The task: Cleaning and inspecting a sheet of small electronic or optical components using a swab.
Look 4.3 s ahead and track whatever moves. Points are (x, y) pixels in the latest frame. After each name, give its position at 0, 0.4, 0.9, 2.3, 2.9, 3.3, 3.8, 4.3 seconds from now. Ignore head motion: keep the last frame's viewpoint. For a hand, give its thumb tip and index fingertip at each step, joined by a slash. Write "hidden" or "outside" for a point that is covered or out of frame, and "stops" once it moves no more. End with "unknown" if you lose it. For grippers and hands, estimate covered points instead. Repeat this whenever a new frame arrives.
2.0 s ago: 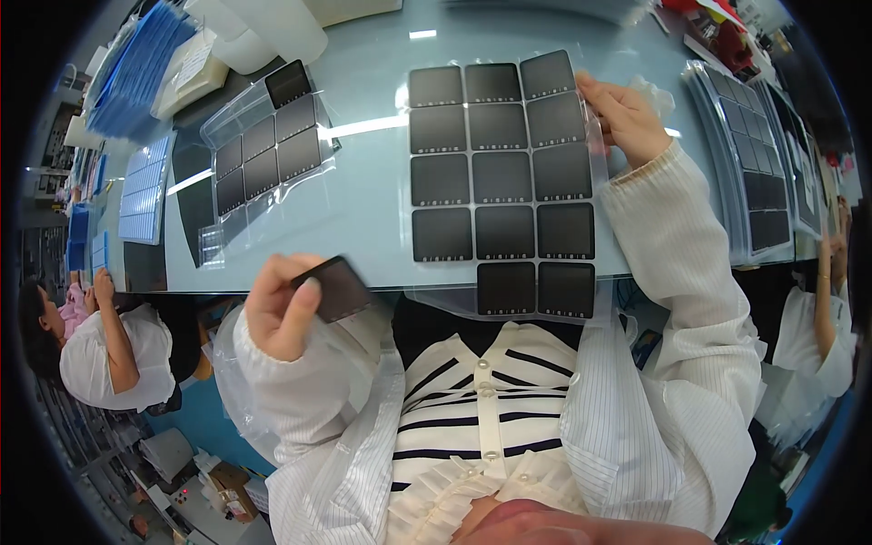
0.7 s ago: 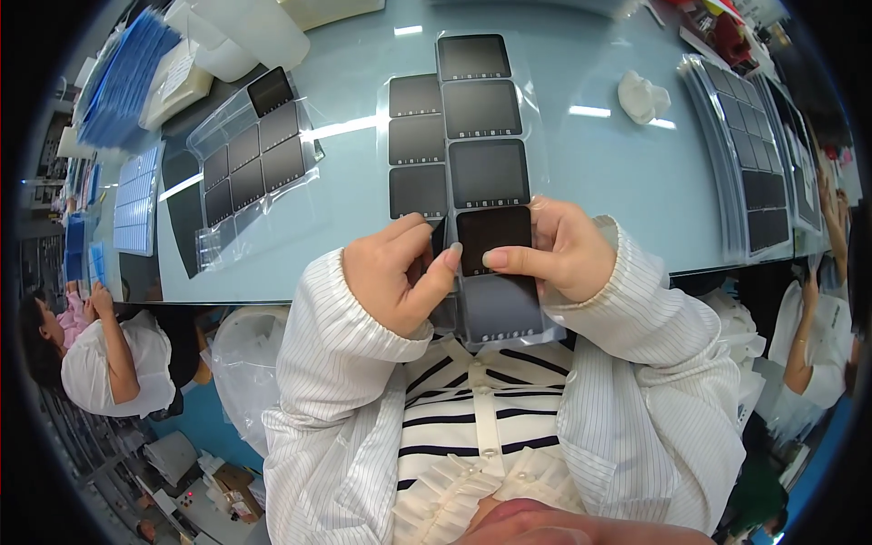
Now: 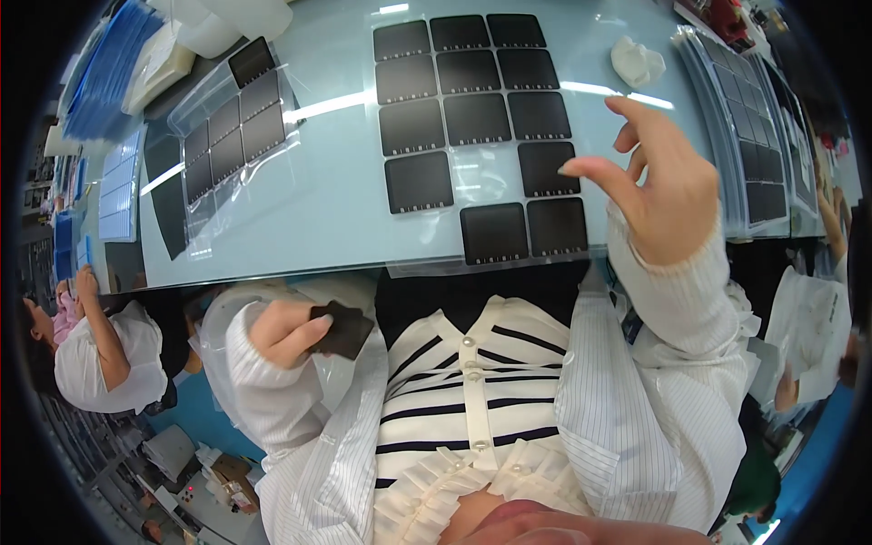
clear sheet of black square panels: (477, 125) (477, 125) (477, 125) (438, 166) (458, 189) (463, 212) (485, 227) (487, 175)
left hand: (320, 318)/(325, 335) (307, 257)/(312, 264) (356, 265)/(368, 254) (390, 303)/(432, 317) (415, 347)/(442, 359) (443, 382)/(460, 371) (436, 357)/(446, 357) (403, 316)/(410, 329)
right hand: (564, 188)/(597, 128) (410, 444)/(409, 452) (437, 412)/(453, 421) (599, 371)/(605, 326) (581, 252)/(577, 186) (579, 259)/(589, 173) (606, 264)/(612, 188) (606, 211)/(608, 147)

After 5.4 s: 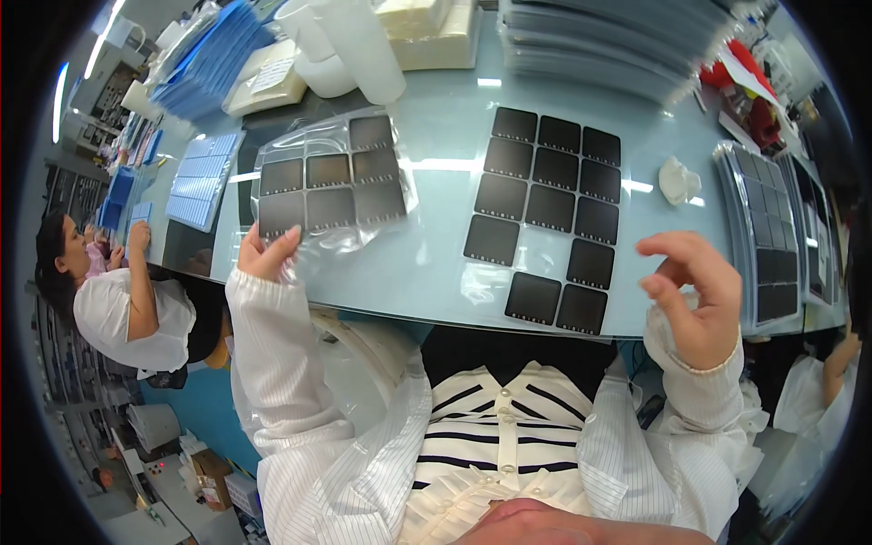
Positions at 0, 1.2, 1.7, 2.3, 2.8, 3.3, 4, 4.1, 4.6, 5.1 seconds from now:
partly filled clear sheet of black panels: (331, 187) (365, 237) (362, 291) (388, 285) (280, 245) (322, 234) (372, 252) (383, 251) (380, 269) (334, 276)
black square panel: (371, 132) (485, 215) (508, 277) (530, 341) (553, 248) (539, 250) (545, 247) stops
black square panel: (375, 165) (454, 264) (454, 371) (466, 362) (219, 178) (265, 156) (468, 275) (488, 279) (457, 266) (542, 346)
left hand: (294, 234)/(286, 218) (326, 345)/(358, 220) (293, 362)/(347, 285) (266, 357)/(306, 308) (217, 324)/(231, 255) (254, 327)/(274, 253) (332, 380)/(354, 259) (346, 389)/(368, 262) (358, 402)/(430, 255) (253, 333)/(275, 267)
right hand: (646, 281)/(653, 244) (504, 268)/(553, 167) (491, 363)/(456, 297) (545, 382)/(506, 315) (561, 273)/(567, 218) (544, 276)/(558, 246) (494, 323)/(513, 229) (473, 325)/(494, 225) (472, 348)/(469, 266) (542, 384)/(519, 304)

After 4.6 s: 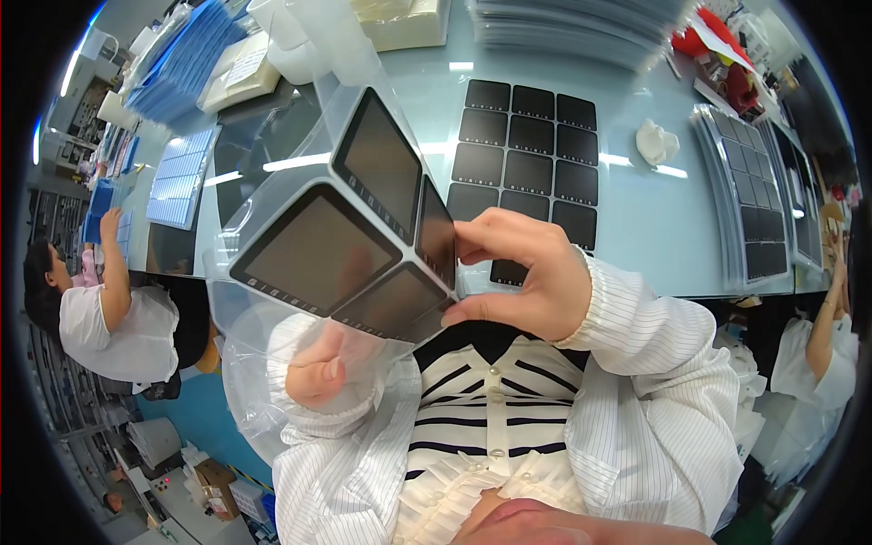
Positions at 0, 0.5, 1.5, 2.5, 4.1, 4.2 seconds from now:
partly filled clear sheet of black panels: (357, 238) (311, 254) (288, 160) stops
crumpled white wiping cloth: (657, 142) (657, 142) (657, 142) (657, 142) (462, 270) (465, 258)
black square panel: (436, 232) (529, 306) (452, 257) (452, 254) (472, 266) (472, 266)
left hand: (340, 374)/(406, 215) (235, 322)/(254, 253) (256, 214)/(213, 213) (418, 249)/(429, 213) (424, 264)/(436, 199) (424, 263)/(436, 198)
right hand: (458, 316)/(448, 230) (534, 346)/(502, 265) (464, 288)/(472, 256) (470, 283)/(474, 255) (475, 280)/(466, 258) (490, 251)/(484, 229)

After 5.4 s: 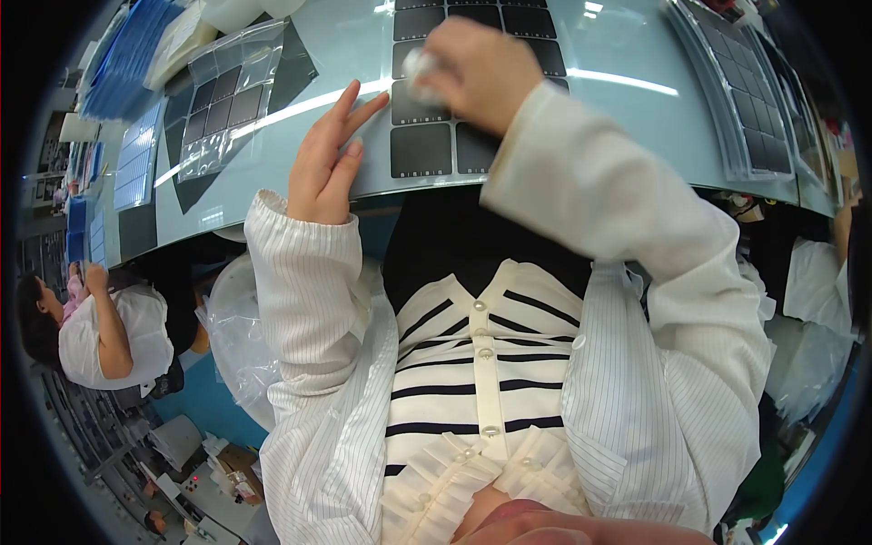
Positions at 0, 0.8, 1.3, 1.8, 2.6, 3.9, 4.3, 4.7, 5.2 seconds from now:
crumpled white wiping cloth: (422, 75) (405, 146) (424, 57) (391, 123) (393, 41) (473, 38) (479, 68) (505, 56) (564, 43)
left hand: (356, 148)/(357, 90) (344, 150)/(338, 87) (347, 145)/(340, 82) (342, 148)/(329, 90) (370, 114)/(373, 91) (373, 115)/(376, 121) (375, 110)/(381, 111) (376, 109)/(386, 96) (331, 139)/(356, 106)
right hand: (418, 98)/(427, 74) (422, 131)/(427, 107) (433, 71)/(438, 53) (409, 110)/(403, 92) (409, 58)/(417, 41) (503, 55)/(508, 39) (509, 76)/(512, 62) (523, 77)/(528, 61) (547, 65)/(556, 52)

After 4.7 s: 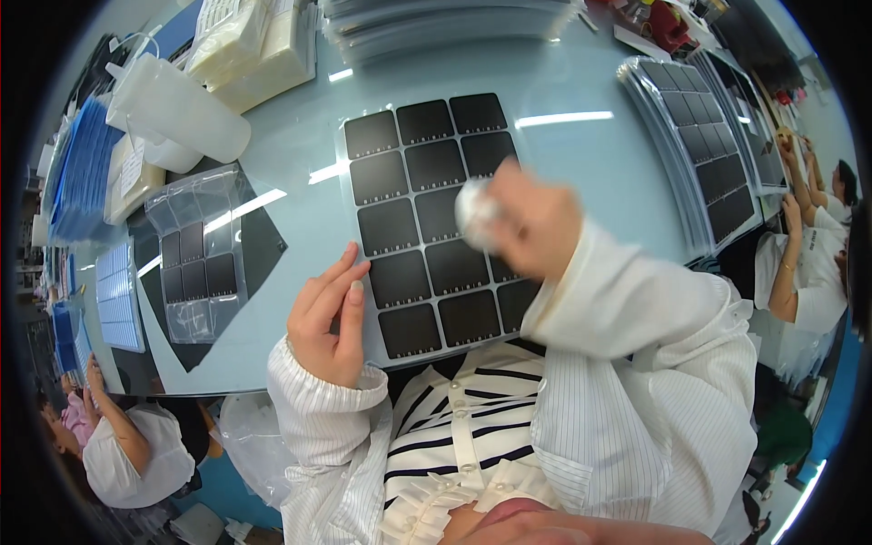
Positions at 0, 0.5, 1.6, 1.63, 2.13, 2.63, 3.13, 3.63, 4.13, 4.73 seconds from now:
clear sheet of black square panels: (444, 218) (444, 218) (444, 218) (444, 218) (444, 218) (444, 218) (444, 218) (443, 213) (440, 291) (442, 340)
crumpled white wiping cloth: (476, 214) (533, 181) (448, 264) (460, 265) (468, 241) (487, 240) (622, 139) stops
black square panel: (456, 266) (456, 266) (456, 266) (456, 266) (456, 266) (456, 266) (456, 266) (458, 263) (460, 344) (461, 396)
black square panel: (409, 330) (409, 330) (409, 330) (409, 330) (409, 330) (409, 330) (409, 330) (399, 318) (414, 408) (420, 450)
left hand: (356, 286)/(361, 265) (326, 338)/(335, 284) (311, 315)/(335, 270) (310, 317)/(334, 272) (317, 323)/(333, 274) (336, 320)/(327, 268) (341, 304)/(333, 259) (365, 296)/(341, 251) (362, 389)/(342, 329) (378, 435)/(340, 353)
right hand: (492, 219)/(496, 200) (515, 199)/(523, 181) (453, 249)/(440, 239) (465, 253)/(452, 242) (477, 231)/(456, 223) (509, 221)/(496, 205) (623, 241)/(608, 206) (584, 276)/(578, 227) (564, 310)/(547, 272) (565, 375)/(545, 323)

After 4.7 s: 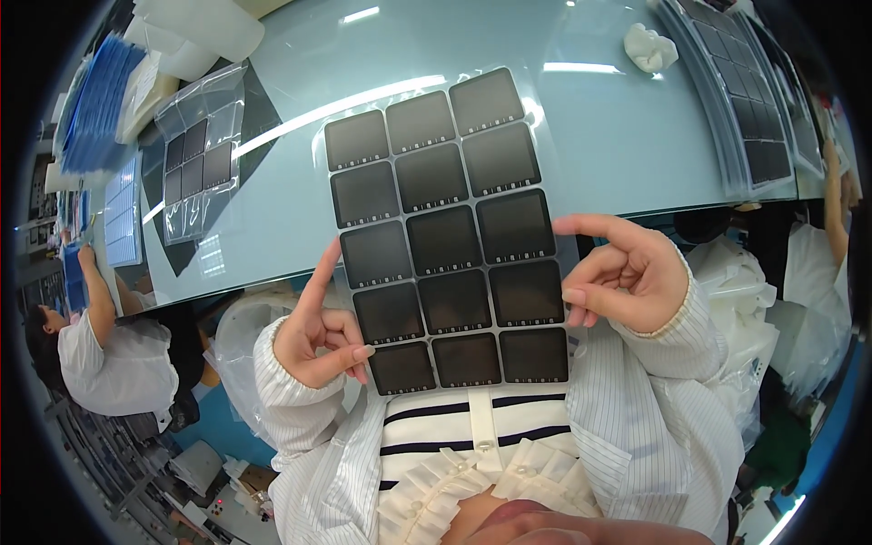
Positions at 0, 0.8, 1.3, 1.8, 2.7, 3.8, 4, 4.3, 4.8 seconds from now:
clear sheet of black square panels: (443, 240) (477, 178) (698, 120) (733, 92) (733, 17) stops
clear sheet of black square panels: hidden hidden hidden hidden hidden hidden (513, 75) (509, 181) (462, 186)
black square panel: (454, 301) (499, 227) (724, 164) (745, 126) hidden hidden hidden hidden hidden
black square panel: (402, 368) (464, 309) (722, 250) (739, 167) hidden hidden hidden hidden hidden
left hand: (358, 346)/(329, 248) (414, 302)/(363, 210) (392, 246)/(400, 192) (407, 165)/(415, 137) (419, 166)/(426, 141) (399, 149)/(419, 134) (327, 128)/(396, 124) (351, 184)/(389, 166) (329, 181)/(340, 171)
right hand: (580, 294)/(561, 228) (570, 345)/(553, 251) (794, 197)/(799, 170) (783, 164)/(781, 163) unknown

